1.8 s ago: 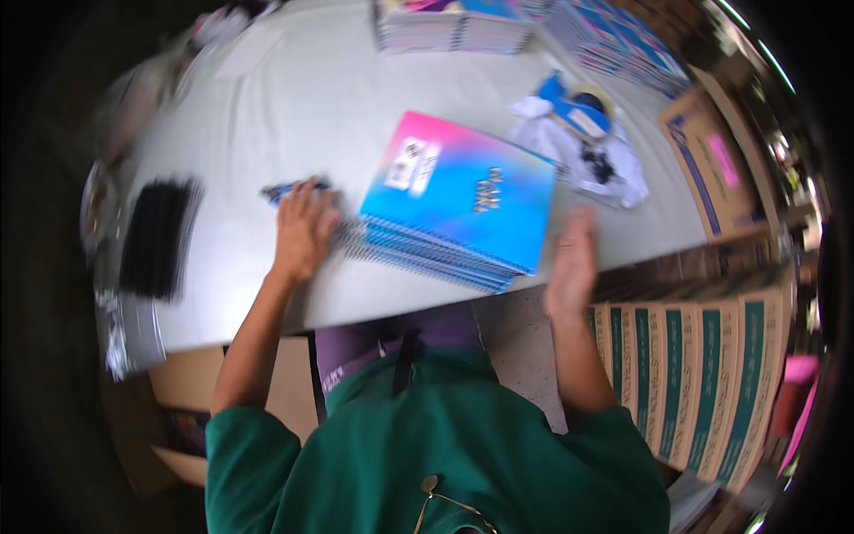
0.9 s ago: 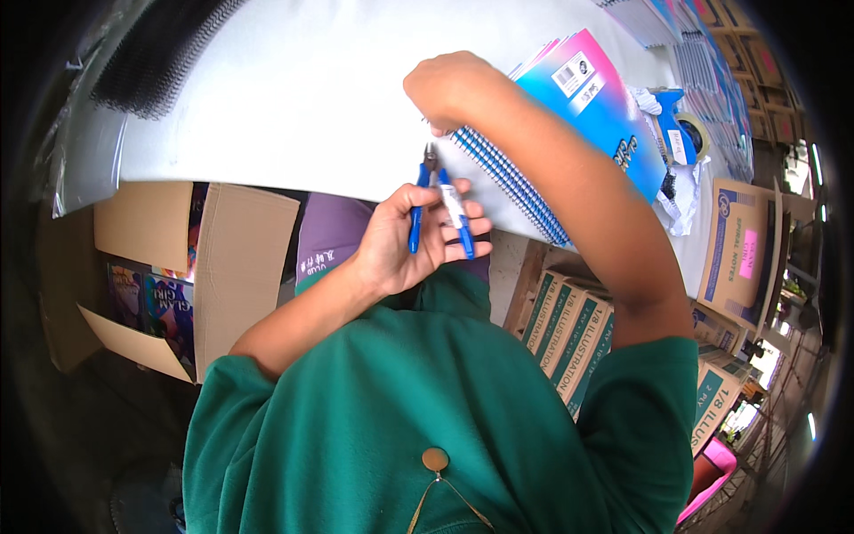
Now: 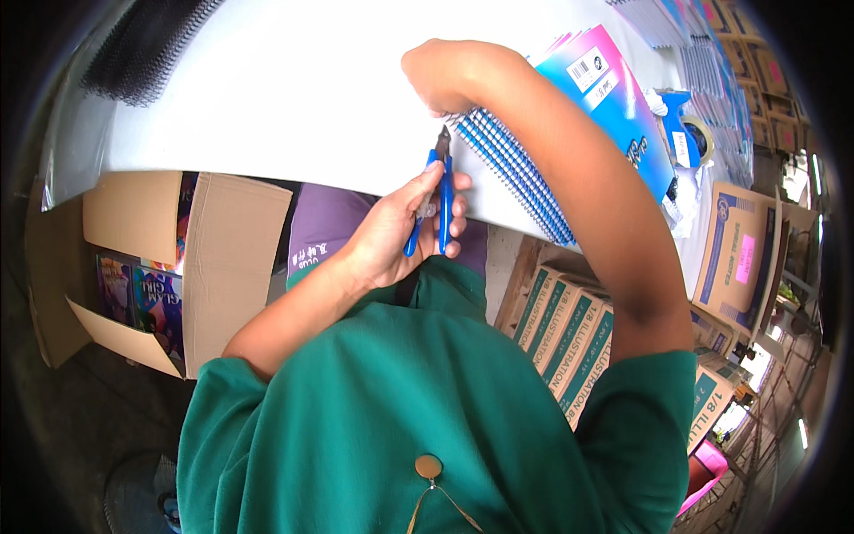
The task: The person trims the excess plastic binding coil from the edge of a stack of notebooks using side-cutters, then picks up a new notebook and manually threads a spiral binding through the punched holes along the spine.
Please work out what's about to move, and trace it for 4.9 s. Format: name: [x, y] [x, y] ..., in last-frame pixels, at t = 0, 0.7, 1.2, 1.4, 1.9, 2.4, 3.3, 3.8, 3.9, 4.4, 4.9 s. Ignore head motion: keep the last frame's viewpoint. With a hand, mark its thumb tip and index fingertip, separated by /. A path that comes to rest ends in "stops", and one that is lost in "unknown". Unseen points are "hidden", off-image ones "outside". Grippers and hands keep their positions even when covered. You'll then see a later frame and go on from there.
stack of blue and pink spiral notebooks: [582, 133] [582, 133] [582, 133] [582, 133] [567, 142] [567, 140] [567, 138] [567, 138] [572, 139] [584, 139] [599, 145]
blue-handled side cutters: [435, 190] [450, 182] [450, 175] [456, 179] [462, 174] [468, 171] [492, 168] [495, 165] [504, 161] [514, 145] [499, 158]
bunch of black coil offcuts: hidden hidden hidden hidden [473, 95] [466, 85] [470, 83] [457, 67] [461, 67] [459, 52] hidden
left hand: [429, 163]/[471, 180] [443, 146]/[486, 183] [424, 140]/[472, 175] [447, 141]/[487, 177] [455, 132]/[492, 177] [462, 134]/[497, 168] [454, 130]/[501, 176] [467, 122]/[518, 170] [483, 111]/[522, 159] [487, 92]/[533, 145] [413, 107]/[469, 148]
right hand: [445, 101]/[443, 97] [448, 93]/[445, 95] [438, 96]/[438, 88] [447, 97]/[443, 91] [450, 82]/[451, 84] [464, 83]/[467, 76] [465, 70]/[473, 64] [447, 49]/[458, 47] [449, 46]/[462, 43] [441, 24]/[460, 33] [739, 111]/[739, 112]

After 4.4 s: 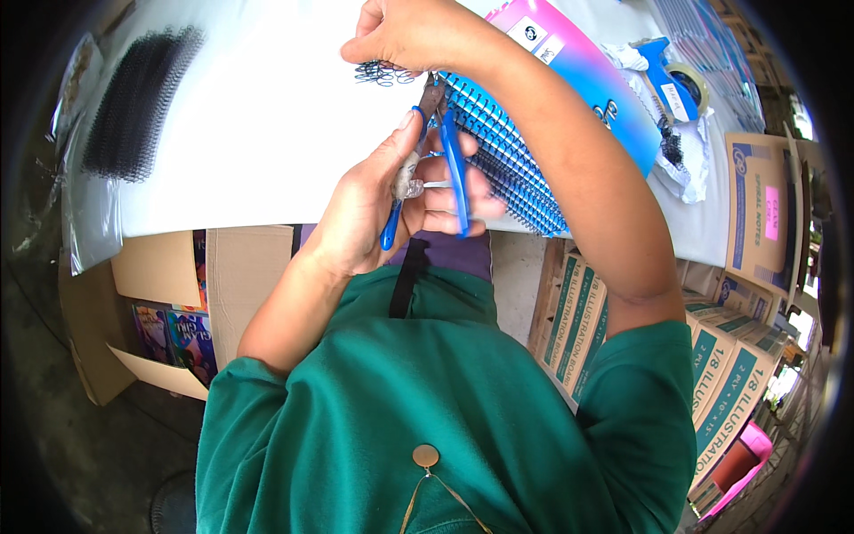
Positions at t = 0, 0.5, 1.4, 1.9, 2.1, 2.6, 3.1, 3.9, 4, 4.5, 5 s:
stack of blue and pink spiral notebooks: [534, 120] [554, 122] [549, 128] [538, 129] [536, 130] [529, 130] [531, 133] [524, 135] stops
blue-handled side cutters: [427, 156] [376, 179] [417, 159] [416, 137] [414, 171] [415, 162] [403, 181] [401, 157] [402, 186] [395, 185] [389, 191]
left hand: [401, 108]/[472, 143] [337, 145]/[407, 165] [380, 118]/[464, 153] [428, 145]/[405, 157] [405, 132]/[444, 171] [409, 135]/[433, 176] [366, 134]/[436, 180] [415, 166]/[409, 176] [396, 155]/[433, 176] [386, 149]/[432, 182] [370, 155]/[431, 186]
right hand: [354, 52]/[378, 52] [714, 39]/[715, 41] [462, 111]/[442, 67] [472, 123]/[449, 68] [474, 128]/[448, 70] [474, 128]/[448, 70] [468, 130]/[447, 72] [465, 135]/[448, 69] [468, 134]/[454, 65] [464, 130]/[456, 61] [470, 130]/[453, 36]

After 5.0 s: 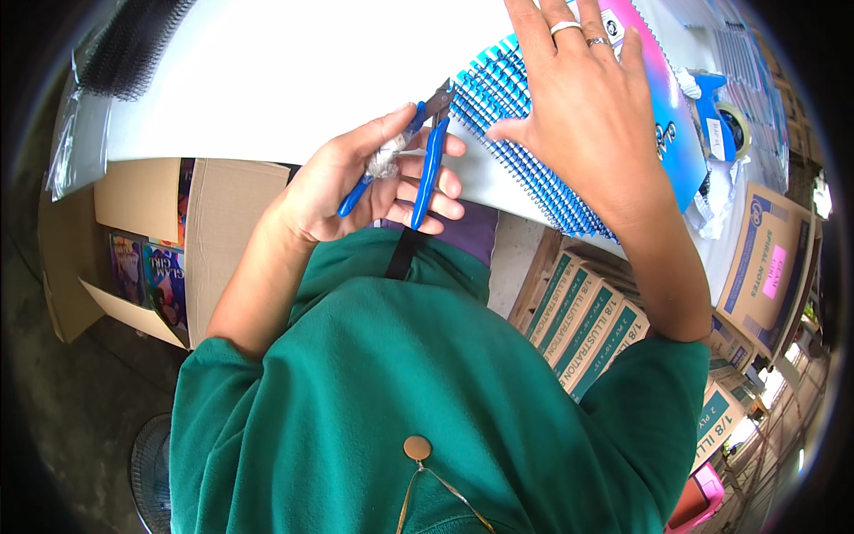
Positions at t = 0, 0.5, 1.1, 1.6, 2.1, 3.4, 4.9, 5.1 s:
stack of blue and pink spiral notebooks: [576, 117] [575, 119] [573, 117] [575, 119] [577, 119] [558, 81] [566, 46] [567, 53]
blue-handled side cutters: [415, 147] [426, 122] [416, 149] [423, 153] [421, 159] [253, 15] stops
left hand: [400, 101]/[459, 152] [428, 117]/[431, 158] [393, 100]/[455, 152] [418, 116]/[430, 161] [412, 117]/[425, 163] outside [384, 24]/[413, 53] [394, 15]/[414, 58]
right hand: [519, 102]/outside [525, 99]/outside [521, 109]/[479, 10] [521, 108]/[478, 13] [518, 98]/[480, 10] [649, 87]/[600, 70] [640, 182]/[658, 142] [644, 192]/[656, 156]

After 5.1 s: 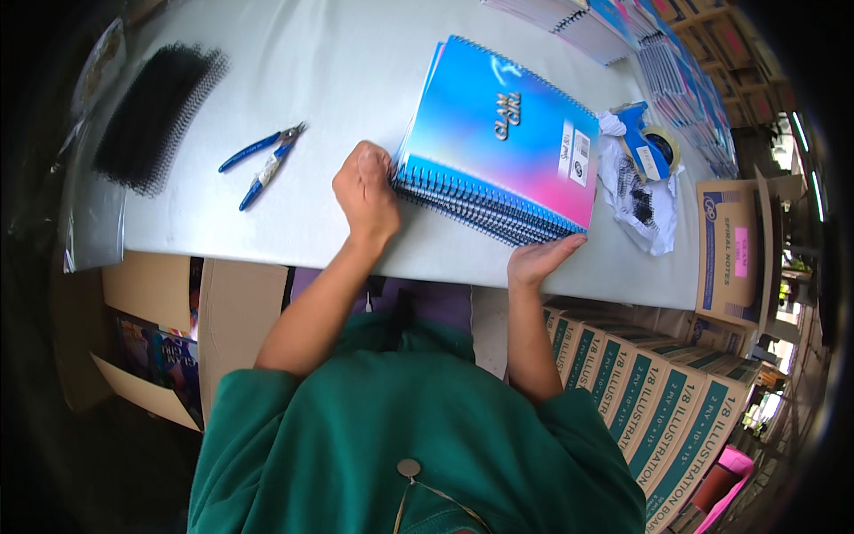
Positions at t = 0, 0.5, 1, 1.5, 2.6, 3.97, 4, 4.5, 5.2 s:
stack of blue and pink spiral notebooks: [496, 147] [482, 156] [482, 156] [482, 156] [480, 154] [483, 156] [482, 156] [485, 156] [493, 157]
blue-handled side cutters: [268, 159] [268, 159] [324, 249] [357, 246] [352, 245] [361, 230] [361, 229] [366, 222] [376, 219]
bunch of black coil offcuts: hidden hidden hidden hidden [373, 161] [377, 149] [377, 150] [372, 145] [357, 126]
left hand: [366, 145]/[384, 172] [287, 134]/[264, 108] [331, 216]/[378, 217] [368, 208]/[410, 224] [363, 203]/[411, 231] [365, 182]/[415, 208] [365, 181]/[415, 208] [363, 176]/[412, 206] [367, 169]/[426, 199]
right hand: [580, 240]/[589, 204] [579, 264]/[640, 233] [358, 186]/[357, 152] [361, 173]/[362, 156] [361, 164]/[354, 157] [357, 145]/[362, 125] [356, 144]/[361, 124] [349, 138]/[356, 118] [349, 123]/[346, 121]

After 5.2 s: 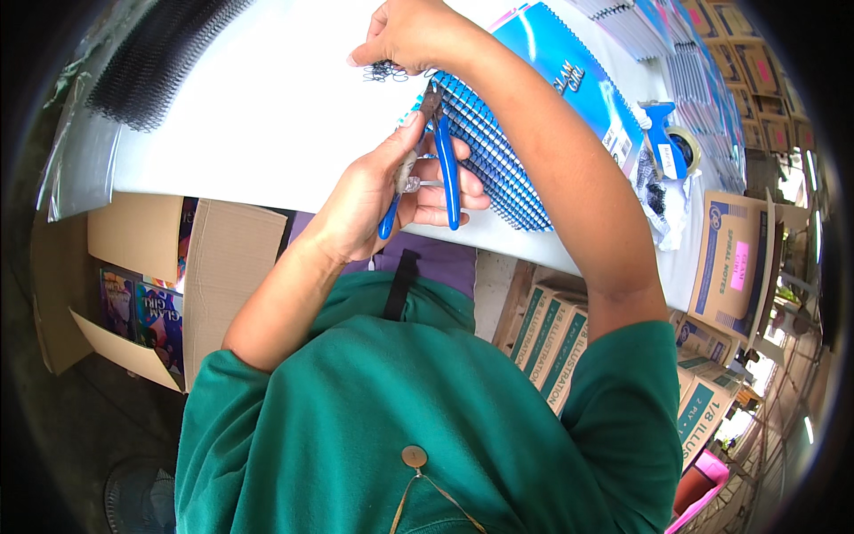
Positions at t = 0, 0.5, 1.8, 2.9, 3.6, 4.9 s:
stack of blue and pink spiral notebooks: [531, 120] [536, 117] [560, 124] [525, 127] [521, 128] [516, 123]
blue-handled side cutters: [427, 155] [431, 143] [413, 155] [404, 128] [402, 164] [390, 174]
bunch of black coil offcuts: [384, 71] [372, 53] hidden hidden hidden hidden
left hand: [407, 107]/[462, 150] [412, 92]/[471, 140] [378, 113]/[463, 150] [395, 113]/[431, 165] [395, 121]/[430, 164] [384, 130]/[412, 169]
right hand: [377, 66]/[372, 65] [353, 36]/[372, 44] [456, 104]/[444, 50] [458, 112]/[451, 67] [468, 122]/[446, 60] [444, 128]/[442, 33]

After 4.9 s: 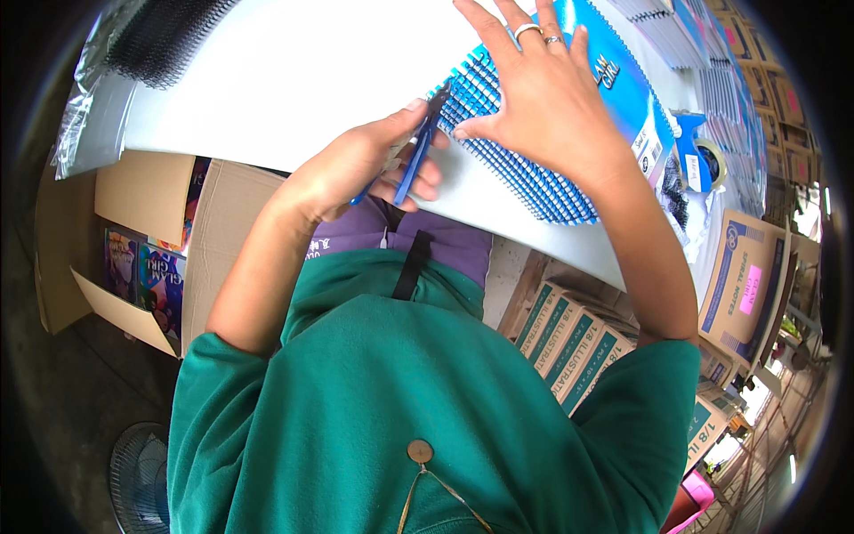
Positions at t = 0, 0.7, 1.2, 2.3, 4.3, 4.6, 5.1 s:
stack of blue and pink spiral notebooks: [554, 109] [552, 109] [553, 112] [555, 114] [575, 112] [571, 108] [518, 174]
blue-handled side cutters: [415, 147] [409, 150] [407, 142] [415, 128] [377, 125] [304, 7] [295, 15]
left hand: [414, 100]/[438, 145] [409, 106]/[441, 160] [423, 98]/[428, 144] [412, 122]/[407, 155] [377, 124]/[359, 115] [339, 51]/outside [459, 252]/[472, 274]
right hand: [477, 106]/[485, 9] [481, 94]/[483, 8] [482, 90]/[484, 6] [465, 109]/[470, 19] [451, 107]/[459, 19] [620, 35]/[599, 34] [556, 134]/[521, 137]

